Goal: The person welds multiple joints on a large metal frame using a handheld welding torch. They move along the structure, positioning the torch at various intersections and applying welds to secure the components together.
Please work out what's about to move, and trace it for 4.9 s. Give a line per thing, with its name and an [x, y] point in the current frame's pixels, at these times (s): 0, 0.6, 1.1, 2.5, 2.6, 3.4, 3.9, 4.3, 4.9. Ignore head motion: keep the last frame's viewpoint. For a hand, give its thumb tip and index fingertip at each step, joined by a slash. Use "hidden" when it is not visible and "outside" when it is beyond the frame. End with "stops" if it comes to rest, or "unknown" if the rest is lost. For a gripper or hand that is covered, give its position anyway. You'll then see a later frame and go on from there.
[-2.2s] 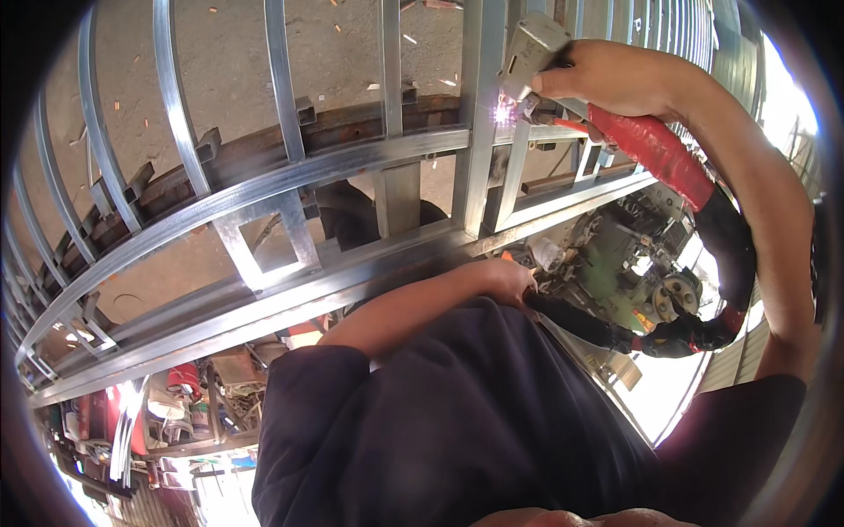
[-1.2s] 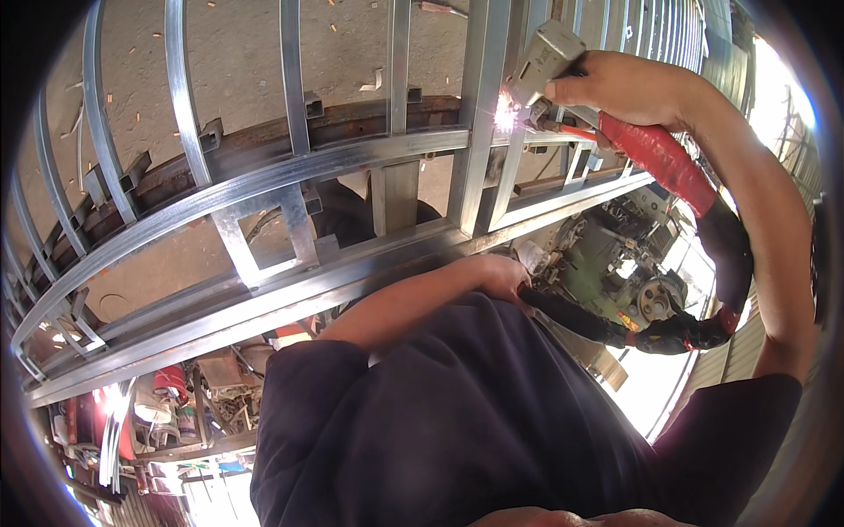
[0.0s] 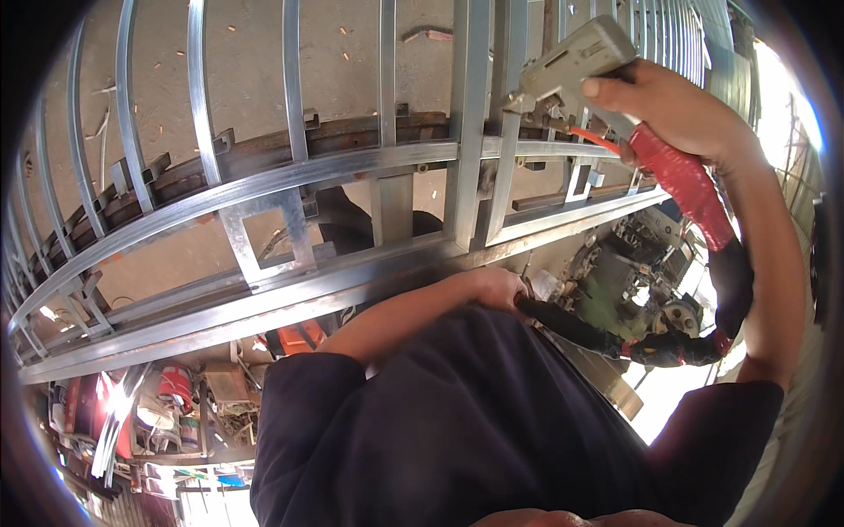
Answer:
handheld welding torch with red-taped grip: [591, 76] [667, 64] [601, 104] [558, 92] [558, 93] [567, 96] [572, 97] [577, 99] [583, 107]
black sleeved torch cable with red tape: [679, 349] [591, 287] [598, 346] [636, 391] [636, 391] [640, 390] [642, 386] [642, 384] [640, 380]
left hand: [526, 328]/[519, 310] [457, 303]/[449, 295] [415, 431]/[413, 436] [385, 418]/[386, 419] [386, 417]/[386, 419] [391, 407]/[393, 410] [395, 405]/[397, 406] [399, 403]/[401, 404] [403, 400]/[407, 400]
right hand: [583, 91]/[596, 96] [683, 56]/[657, 54] [614, 101]/[588, 108] [565, 82]/[552, 100] [565, 82]/[551, 100] [572, 86]/[559, 103] [578, 89]/[563, 107] [582, 91]/[569, 108] [589, 96]/[576, 116]

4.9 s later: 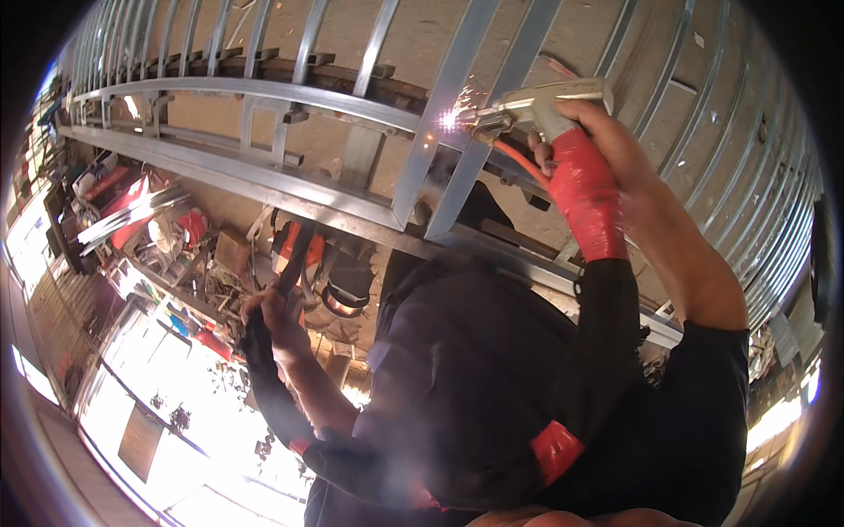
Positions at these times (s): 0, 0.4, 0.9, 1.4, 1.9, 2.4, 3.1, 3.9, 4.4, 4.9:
handheld welding torch with red-taped grip: [549, 111] [555, 130] [548, 138] [545, 141] [603, 171] [595, 313] [574, 268] [517, 248] stops
black sleeved torch cable with red tape: [481, 490] [514, 449] [486, 396] [482, 388] [474, 390] [434, 371] [511, 337] [491, 333] [477, 330] [474, 332]
left hand: [262, 291]/[268, 296] [270, 305]/[277, 305] [271, 311]/[290, 291] [299, 309]/[301, 292] [327, 270]/[321, 263] [349, 260]/[342, 248] [431, 293]/[431, 281] [557, 181]/[568, 169] stops
right hand: [560, 99]/[537, 119] [572, 123]/[542, 112] [567, 129]/[536, 145] [555, 132]/[536, 144] [627, 182]/[582, 173] [604, 329]/[575, 292] [550, 281]/[561, 254] [501, 264]/[518, 231] [503, 262]/[499, 238] [499, 264]/[493, 244]

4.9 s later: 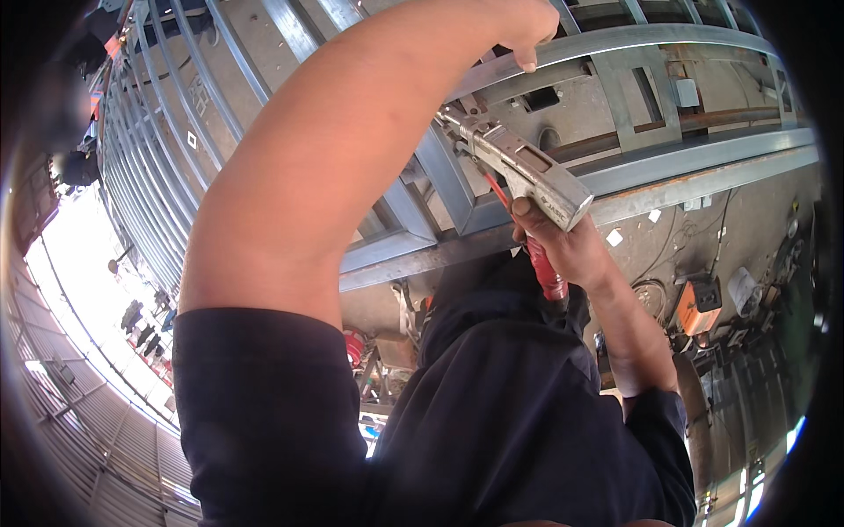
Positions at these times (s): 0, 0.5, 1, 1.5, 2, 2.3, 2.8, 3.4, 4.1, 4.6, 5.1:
handheld welding torch with red-taped grip: [530, 174] [530, 182] [529, 189] [531, 192] [671, 216] [810, 303] hidden hidden hidden hidden hidden
black sleeved torch cable with red tape: [557, 311] [558, 314] [559, 316] [561, 320] [572, 319] [573, 302] [646, 295] [768, 425] [736, 346] [725, 358] [712, 319]
left hand: [521, 65]/[525, 50] [523, 64]/[528, 51] [523, 63]/[527, 49] [524, 63]/[525, 46] [385, 106]/[381, 96] [558, 315]/[565, 259] [623, 293]/[625, 270] [784, 337]/[803, 287] unknown
right hand: [516, 202]/[509, 186] [516, 211]/[510, 186] [516, 217]/[513, 188] [520, 224]/[515, 197] [649, 259]/[636, 215] [789, 363]/[784, 260] unknown

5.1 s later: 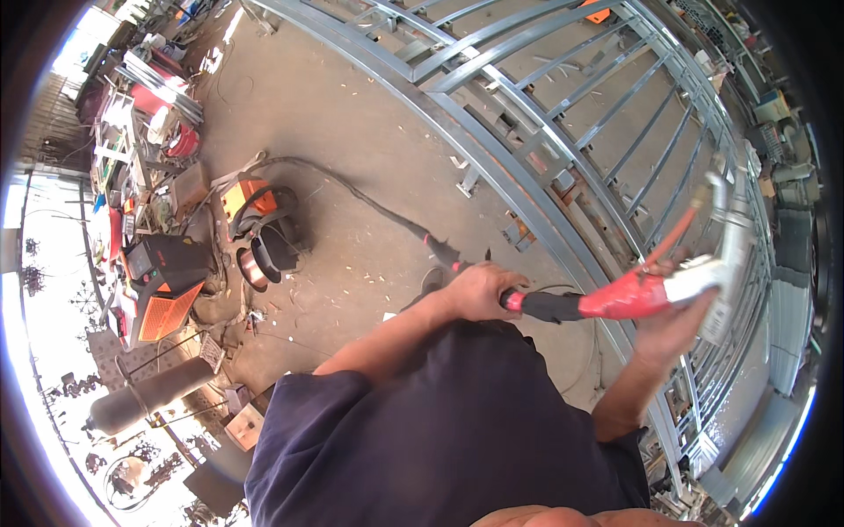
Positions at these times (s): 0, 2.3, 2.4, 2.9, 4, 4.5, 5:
handheld welding torch with red-taped grip: [719, 263] [782, 209] [776, 344] hidden [794, 287] [789, 220] [772, 150]
black sleeved torch cable with red tape: [481, 279] [641, 407] [651, 372] [679, 330] [677, 336] [700, 301] [723, 255]
left hand: [515, 315]/[528, 284] [707, 400]/[719, 355] [743, 407]/[759, 357] [789, 291]/[774, 273] [721, 335]/[729, 307] [689, 337]/[717, 296] [534, 182]/[530, 175]
right hand: [715, 294]/[699, 251] [654, 384]/[680, 311] [599, 352]/[621, 303] [611, 360]/[603, 330] [770, 297]/[777, 290] unknown

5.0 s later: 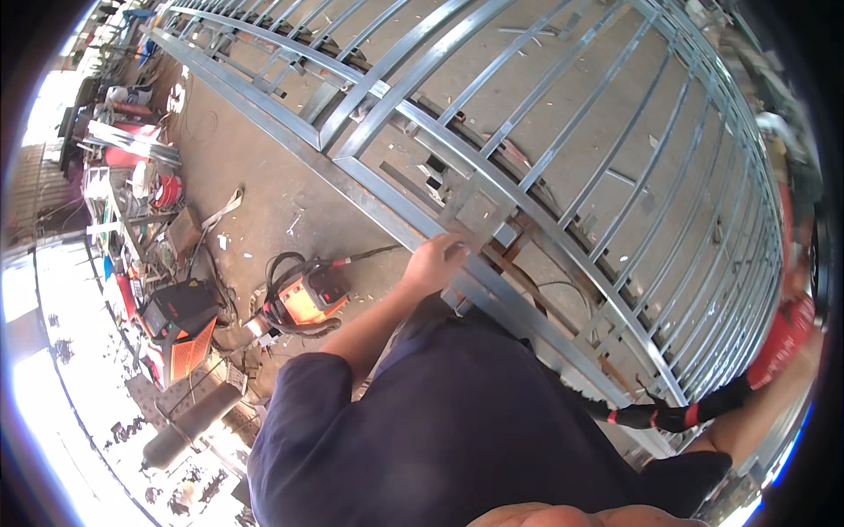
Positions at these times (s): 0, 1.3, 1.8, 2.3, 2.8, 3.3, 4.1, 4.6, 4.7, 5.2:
handheld welding torch with red-taped grip: [796, 270] [526, 126] [523, 128] [523, 128] [525, 128] [528, 130] [526, 130] [525, 128] [524, 128] [539, 141]
black sleeved torch cable with red tape: [646, 416] [582, 215] [582, 217] [582, 218] [584, 217] [585, 218] [577, 218] [575, 212] [574, 212] [584, 229]
left hand: [465, 253]/[465, 240] [484, 101]/[474, 100] stops

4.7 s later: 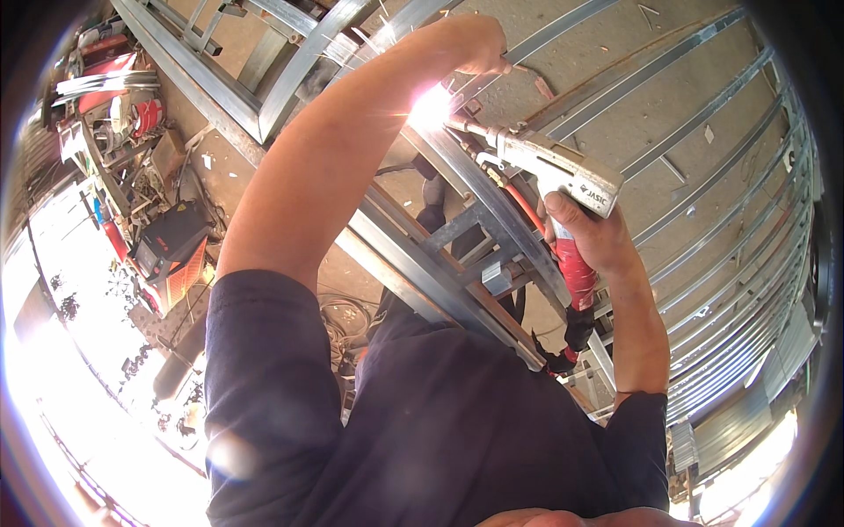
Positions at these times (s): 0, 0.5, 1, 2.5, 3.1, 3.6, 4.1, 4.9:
handheld welding torch with red-taped grip: [557, 170] [573, 187] [604, 244] [602, 242] [632, 273] [620, 283] stops
black sleeved torch cable with red tape: [567, 358] [571, 366] [595, 386] [602, 386] [611, 400] [615, 407] stops
left hand: [504, 72]/[490, 60] [506, 72]/[490, 60] [559, 132]/[547, 114] [553, 133]/[548, 115] [586, 136]/[586, 101] [589, 189]/[582, 164] [594, 192]/[583, 161] [586, 184]/[581, 160]
right hand: [547, 195]/[540, 180] [566, 213]/[562, 199] [603, 265]/[591, 249] [596, 263]/[589, 248] [625, 297]/[618, 275] [620, 308]/[610, 281] [614, 307]/[608, 285] [618, 309]/[610, 292]

